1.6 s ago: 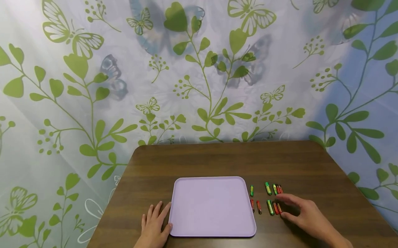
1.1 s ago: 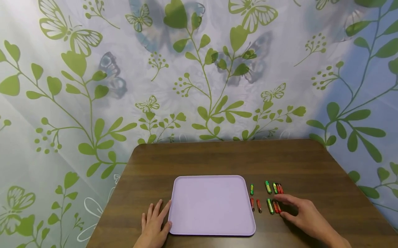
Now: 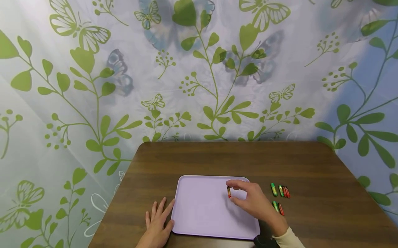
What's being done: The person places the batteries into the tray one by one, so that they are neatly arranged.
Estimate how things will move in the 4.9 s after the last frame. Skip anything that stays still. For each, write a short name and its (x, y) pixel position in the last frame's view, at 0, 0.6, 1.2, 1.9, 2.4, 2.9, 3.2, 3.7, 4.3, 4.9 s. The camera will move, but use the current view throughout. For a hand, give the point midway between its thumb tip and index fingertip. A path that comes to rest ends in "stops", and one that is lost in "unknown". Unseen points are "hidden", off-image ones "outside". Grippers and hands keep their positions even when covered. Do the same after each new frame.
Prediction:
red battery: (229, 192) (194, 195) (179, 200) stops
right hand: (232, 192) (195, 196) (179, 200) (182, 198) (208, 188) (247, 184) (273, 191) (284, 207) stops

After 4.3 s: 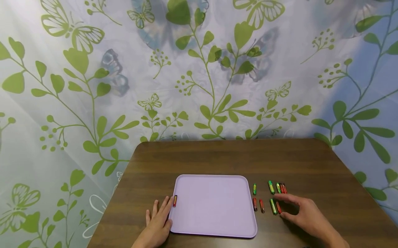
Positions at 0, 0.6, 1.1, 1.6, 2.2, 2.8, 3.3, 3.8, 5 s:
red battery: (279, 207) (279, 205) (258, 190) (221, 184) (189, 194) (178, 201) stops
right hand: (280, 207) (279, 205) (260, 191) (223, 184) (190, 195) (178, 202) (177, 201) (189, 198) (242, 194)

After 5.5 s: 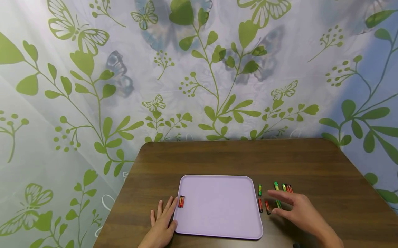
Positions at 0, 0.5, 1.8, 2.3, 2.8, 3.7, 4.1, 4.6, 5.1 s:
large green and yellow battery: (279, 205) (280, 209) (226, 193) (199, 198) (189, 201) stops
right hand: (272, 203) (280, 209) (228, 193) (201, 197) (190, 201) (188, 201) (197, 203) (219, 206) (242, 203)

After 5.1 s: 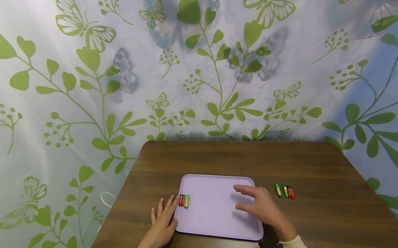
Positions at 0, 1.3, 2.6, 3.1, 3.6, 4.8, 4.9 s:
red battery: hidden (259, 201) (215, 187) (194, 188) (186, 188) stops
left hand: (181, 210) (175, 195) stops
right hand: (238, 199) (258, 200) (216, 186) (194, 188) (185, 188) (187, 189) (190, 189)

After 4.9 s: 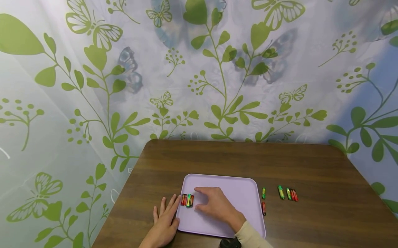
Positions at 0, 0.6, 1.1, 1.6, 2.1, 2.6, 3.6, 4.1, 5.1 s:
red battery: (264, 208) (264, 208) (264, 208) (264, 208) (264, 205) (265, 205) (231, 196) (203, 198) (195, 199)
right hand: (198, 200) (220, 199) (244, 199) (264, 204) (267, 206) (266, 205) (233, 195) (205, 198) (198, 199)

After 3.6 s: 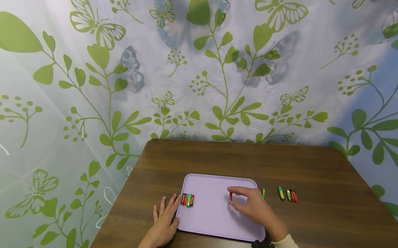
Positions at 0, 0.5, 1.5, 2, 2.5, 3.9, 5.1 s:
red battery: (231, 198) (203, 199) (194, 201) stops
small green and yellow battery: (264, 194) (264, 194) (264, 194) (264, 194) (264, 194) (262, 196) (223, 198)
right hand: (234, 197) (205, 199) (198, 200) (209, 199) (224, 200) (263, 195) (224, 198)

